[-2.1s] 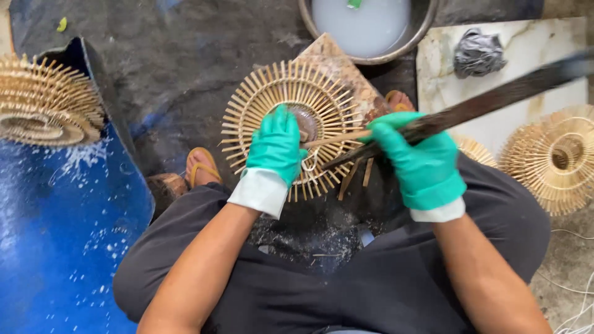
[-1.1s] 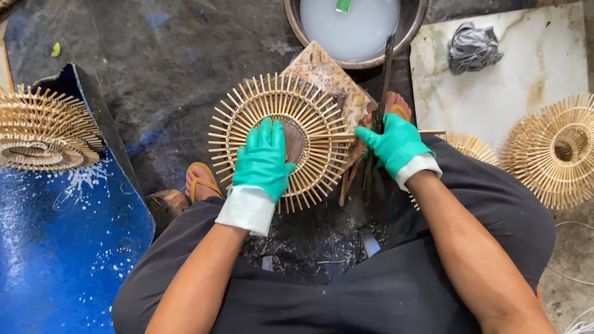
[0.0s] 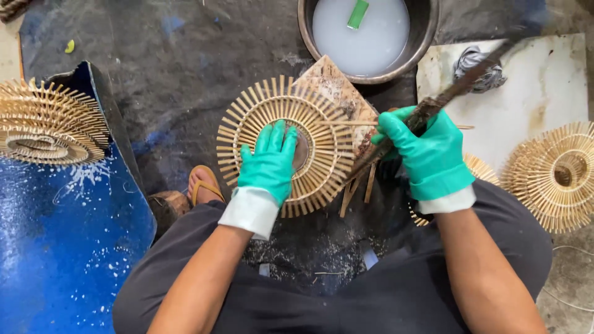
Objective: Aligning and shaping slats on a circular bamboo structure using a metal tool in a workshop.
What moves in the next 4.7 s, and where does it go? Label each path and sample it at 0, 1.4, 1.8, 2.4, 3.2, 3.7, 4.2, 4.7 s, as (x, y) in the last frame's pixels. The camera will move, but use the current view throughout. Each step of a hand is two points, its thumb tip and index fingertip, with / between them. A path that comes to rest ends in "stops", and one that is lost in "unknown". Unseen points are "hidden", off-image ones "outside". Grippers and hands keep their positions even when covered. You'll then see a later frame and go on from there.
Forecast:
spoked bamboo wheel: (286, 146) (292, 146) (293, 145) (292, 146) (294, 155) stops
long dark metal bar: (438, 102) (407, 128) (394, 125) (392, 126) (390, 130) (388, 129) (462, 123) (435, 146)
thin bamboo stick: (394, 125) (399, 131) (391, 143) (390, 142) (389, 145) (388, 143) (395, 134) (363, 170)
left hand: (293, 166)/(292, 128) (301, 170)/(284, 130) (297, 169)/(288, 127) (299, 170)/(288, 127) (302, 179)/(292, 138) (291, 179)/(296, 143) (302, 177)/(302, 143) (301, 175)/(302, 144)
right hand: (386, 118)/(390, 116) (384, 124)/(397, 127) (372, 139)/(388, 147) (370, 138)/(393, 142) (372, 140)/(393, 145) (369, 136)/(390, 137) (408, 124)/(404, 123) (373, 165)/(377, 159)

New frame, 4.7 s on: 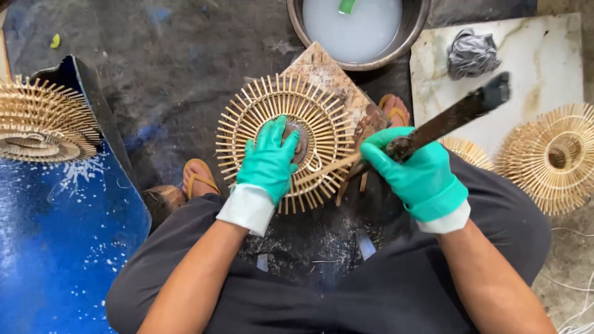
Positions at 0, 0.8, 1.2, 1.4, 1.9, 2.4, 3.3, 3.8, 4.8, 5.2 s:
long dark metal bar: (432, 130) (462, 139) (458, 127) (418, 110) (383, 115) (414, 89) (456, 78) (364, 158) (358, 131) (358, 131)
thin bamboo stick: (357, 157) (376, 151) (372, 139) (409, 119) (381, 132) (369, 103) (403, 74) (366, 121) (367, 139) (368, 149)
left hand: (295, 164)/(295, 132) (294, 165)/(298, 135) (290, 165)/(301, 140) (297, 165)/(281, 123) (294, 166)/(281, 121) (295, 162)/(279, 120) (275, 156)/(273, 119) (241, 159)/(234, 148) (271, 136)/(261, 121) (276, 138)/(267, 131)
right hand: (368, 151)/(372, 145) (379, 145)/(377, 139) (383, 133)/(387, 126) (387, 114)/(412, 116) (362, 125)/(381, 132) (379, 90)/(380, 93) (426, 70)/(432, 78) (373, 117)/(382, 108) (312, 106)/(332, 113) (286, 117)/(303, 118)

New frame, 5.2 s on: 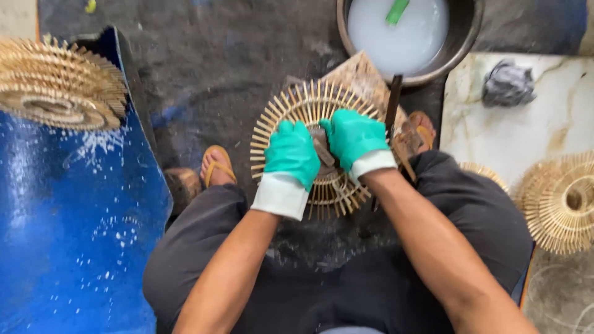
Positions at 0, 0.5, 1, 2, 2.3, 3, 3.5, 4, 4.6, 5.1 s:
spoked bamboo wheel: (318, 150) (317, 152) (368, 140) (316, 132) (310, 143) (306, 140) (312, 138) (310, 130) stops
long dark metal bar: (388, 130) (388, 130) (388, 130) (408, 181) (492, 210) (467, 219) (398, 150) (382, 144) (412, 222) (400, 225)
round wooden turntable mould: (319, 151) (319, 151) (319, 151) (319, 151) (310, 143) (308, 139) (314, 136) (311, 129) stops
left hand: (308, 142)/(300, 133) (331, 196)/(315, 154) (301, 184)/(331, 166) (259, 153)/(246, 146) (326, 161)/(316, 121) (322, 158)/(295, 119) (326, 154)/(313, 116) (327, 148)/(309, 112) (324, 147)/(308, 106) (318, 138)/(314, 111)
right hand: (322, 123)/(338, 126) (356, 114)/(365, 114) (401, 144)/(407, 135) (425, 159)/(414, 157) (454, 221)/(431, 199) (466, 219)/(454, 192) (379, 141)/(385, 153) (364, 135)/(373, 135) (416, 196)/(402, 185) (399, 199)/(388, 192)

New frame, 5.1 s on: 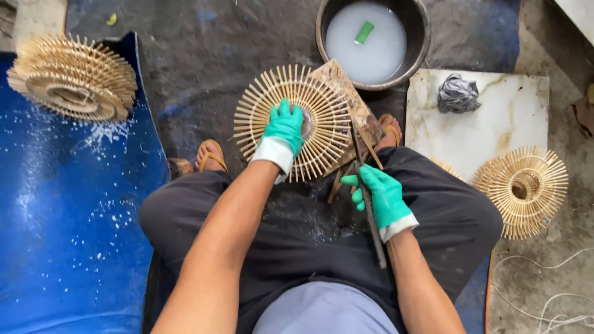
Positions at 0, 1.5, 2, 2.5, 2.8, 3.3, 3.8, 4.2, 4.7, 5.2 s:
left hand: (299, 130)/(296, 108) (300, 147)/(312, 120) (307, 139)/(294, 107) (306, 138)/(300, 109) (309, 141)/(301, 112) (310, 141)/(307, 108) (311, 141)/(311, 110) (313, 135)/(313, 112) (304, 135)/(303, 109) (313, 138)/(306, 109)

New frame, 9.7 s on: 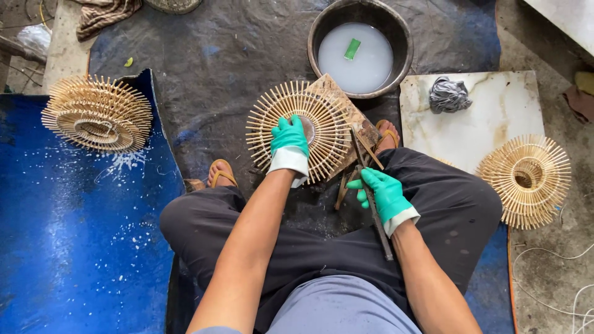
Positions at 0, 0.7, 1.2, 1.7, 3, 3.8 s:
left hand: (299, 138)/(293, 117) (302, 140)/(299, 115) (300, 140)/(304, 115) stops

